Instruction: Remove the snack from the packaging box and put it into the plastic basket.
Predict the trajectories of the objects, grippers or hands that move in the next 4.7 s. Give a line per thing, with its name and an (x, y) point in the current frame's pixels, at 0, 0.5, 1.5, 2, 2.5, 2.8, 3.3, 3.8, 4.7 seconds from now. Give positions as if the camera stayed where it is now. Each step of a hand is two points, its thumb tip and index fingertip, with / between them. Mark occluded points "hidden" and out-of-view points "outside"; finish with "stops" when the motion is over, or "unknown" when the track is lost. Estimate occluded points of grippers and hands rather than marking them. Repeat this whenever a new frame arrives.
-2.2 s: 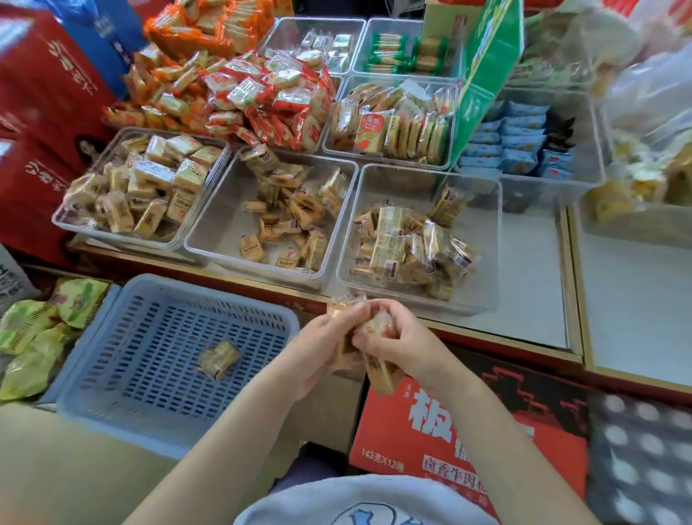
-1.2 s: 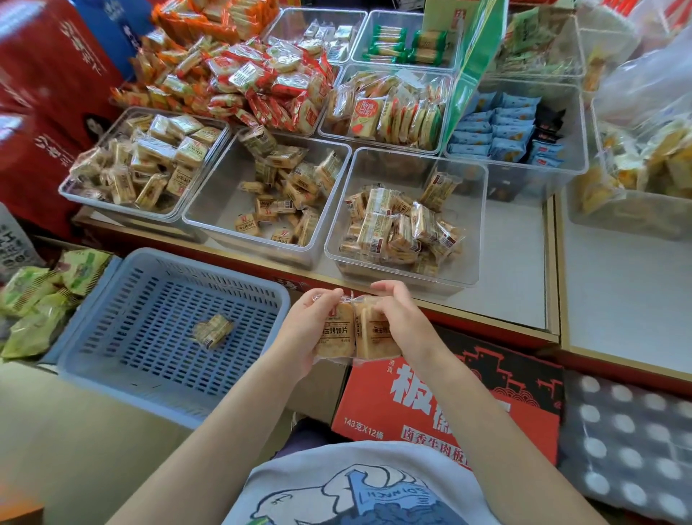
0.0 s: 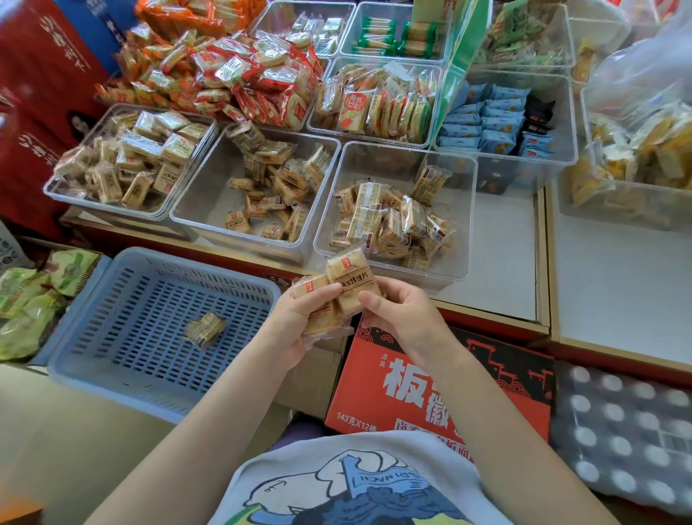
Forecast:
clear-wrapped toasted cracker packet: (318, 306) (313, 302) (320, 304) (323, 293) (332, 275) (345, 265) (368, 212) (365, 184) (365, 184)
clear-wrapped toasted cracker packet: (353, 280) (346, 275) (372, 288) (381, 288) (386, 270) (385, 267) (418, 228) (403, 190) (403, 190)
left hand: (342, 287)/(347, 281) (339, 283)/(316, 276) (330, 285)/(340, 296) (324, 275)/(338, 282) (333, 284)/(336, 275) (345, 283)/(334, 251) (376, 206)/(355, 183) (374, 211)/(363, 183) (224, 186)/(199, 166)
right hand: (360, 294)/(355, 278) (358, 288)/(364, 287) (378, 281)/(357, 278) (381, 277)/(372, 276) (384, 273)/(377, 266) (389, 269)/(383, 256) (424, 223)/(435, 223) (382, 220)/(391, 199) (264, 167)/(290, 157)

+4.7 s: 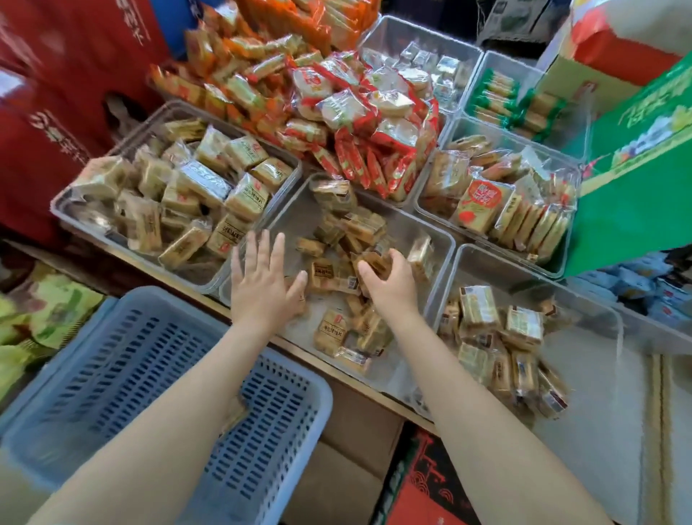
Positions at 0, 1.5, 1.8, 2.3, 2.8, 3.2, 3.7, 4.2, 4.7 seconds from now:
clear-wrapped toasted cracker packet: hidden (369, 361) (394, 485) outside outside outside outside outside outside
clear-wrapped toasted cracker packet: (375, 263) (423, 389) (447, 488) outside outside outside outside outside outside
left hand: (299, 268)/(273, 230) (379, 375)/(371, 362) (439, 503)/(414, 444) outside outside outside outside outside outside
right hand: (361, 259)/(389, 245) (426, 361)/(400, 367) (457, 478)/(443, 456) outside outside outside outside outside outside

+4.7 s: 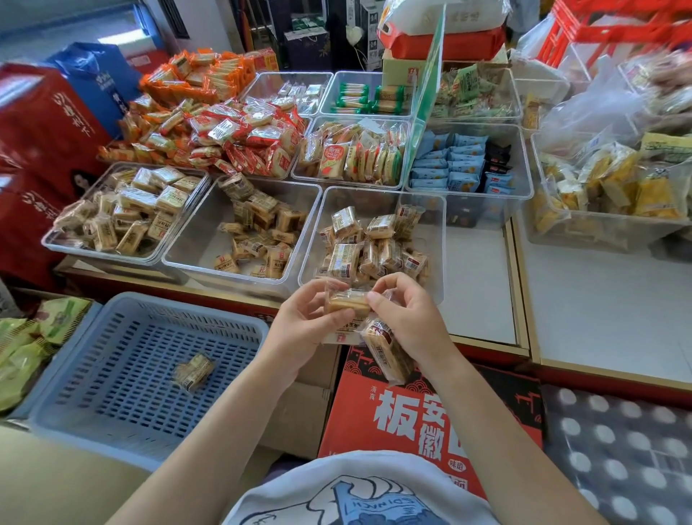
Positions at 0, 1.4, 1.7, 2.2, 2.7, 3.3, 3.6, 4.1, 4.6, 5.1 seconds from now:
clear-wrapped toasted cracker packet: (347, 308) (335, 298) (338, 301) (351, 317) (353, 326) (354, 334) (350, 331) (343, 312) (336, 317) (332, 316)
clear-wrapped toasted cracker packet: (386, 350) (385, 357) (382, 351) (384, 345) (385, 342) (386, 345) (383, 343) (371, 319) (362, 320) (337, 282)
left hand: (354, 313)/(348, 289) (320, 285)/(317, 293) (326, 283)/(321, 276) (357, 313)/(351, 289) (342, 306)/(335, 302) (350, 300)/(348, 300) (351, 301)/(349, 292) (376, 320)/(356, 291) (366, 326)/(351, 296) (327, 277)/(333, 298)
right hand: (369, 292)/(371, 295) (359, 302)/(362, 294) (361, 296)/(364, 296) (370, 289)/(373, 293) (379, 286)/(382, 291) (372, 291)/(375, 295) (371, 286)/(374, 291) (377, 261)/(373, 285) (372, 282)/(373, 289) (348, 304)/(357, 298)

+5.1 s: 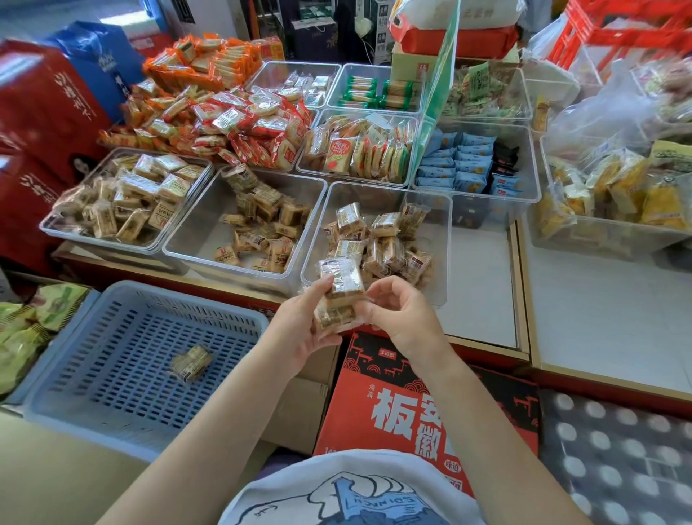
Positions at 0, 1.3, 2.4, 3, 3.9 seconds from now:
clear-wrapped toasted cracker packet: (335, 314) (331, 288) (350, 220) (348, 211) (348, 211)
clear-wrapped toasted cracker packet: (343, 280) (354, 316) (388, 213) (372, 233) (372, 233)
left hand: (333, 275)/(338, 296) (345, 282)/(334, 274) (366, 223)/(359, 205) (372, 233)/(364, 213) (224, 239)/(191, 224)
right hand: (353, 303)/(363, 298) (363, 275)/(362, 277) (392, 201)/(416, 199) (377, 222)/(386, 216) (263, 252)/(272, 244)

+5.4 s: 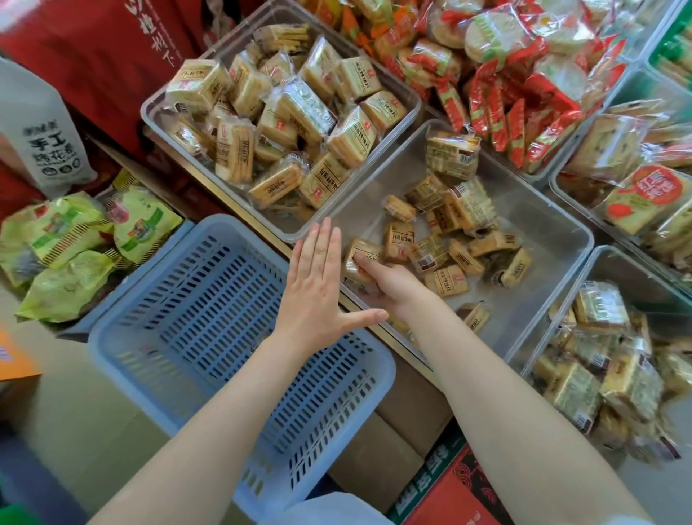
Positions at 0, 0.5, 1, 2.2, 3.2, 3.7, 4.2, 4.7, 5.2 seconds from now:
clear-wrapped toasted cracker packet: (391, 308) (391, 270) (356, 416) (290, 510) outside outside outside (287, 480) (297, 505)
clear-wrapped toasted cracker packet: (362, 261) (417, 280) (435, 478) outside outside outside (325, 521) (321, 504) (342, 520)
left hand: (388, 308)/(332, 227) (374, 283)/(367, 263) (350, 429)/(355, 402) outside/(323, 492) outside/(334, 524) outside/(354, 511) outside/(352, 492) outside/(334, 464) outside/(289, 420)
right hand: (351, 252)/(353, 268) (404, 292)/(414, 277) (474, 458)/(433, 494) outside outside outside outside outside outside

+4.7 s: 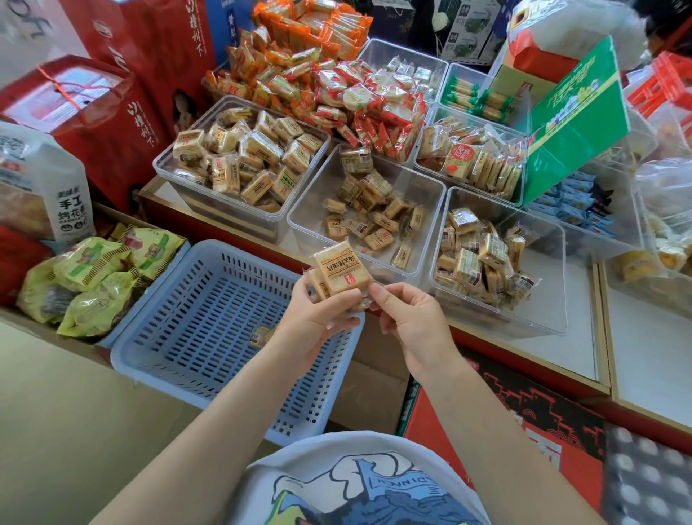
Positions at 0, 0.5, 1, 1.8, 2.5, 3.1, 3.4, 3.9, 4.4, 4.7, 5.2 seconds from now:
clear-wrapped toasted cracker packet: (322, 287) (331, 289) (350, 306) (364, 298) (397, 330) (426, 348) (434, 350) (436, 348) (454, 337) (437, 313) (447, 323)
clear-wrapped toasted cracker packet: (343, 270) (354, 270) (377, 277) (392, 322) (453, 362) (472, 372) (482, 372) (494, 368) (496, 355) (488, 359) (491, 358)
left hand: (361, 293)/(343, 273) (365, 303)/(316, 245) (361, 289)/(351, 271) (388, 309)/(367, 269) (397, 300)/(395, 300) (433, 324)/(430, 318) (431, 311)/(431, 316) (429, 295)/(434, 304) (467, 333)/(449, 306) (433, 300)/(446, 306) (456, 314)/(449, 298)
right hand: (371, 287)/(370, 297) (379, 291)/(377, 304) (405, 286)/(406, 294) (400, 286)/(399, 289) (437, 306)/(421, 325) (451, 314)/(455, 323) (456, 312)/(460, 321) (466, 309)/(472, 321) (482, 292)/(479, 310) (472, 294)/(467, 302) (474, 301)/(468, 305)

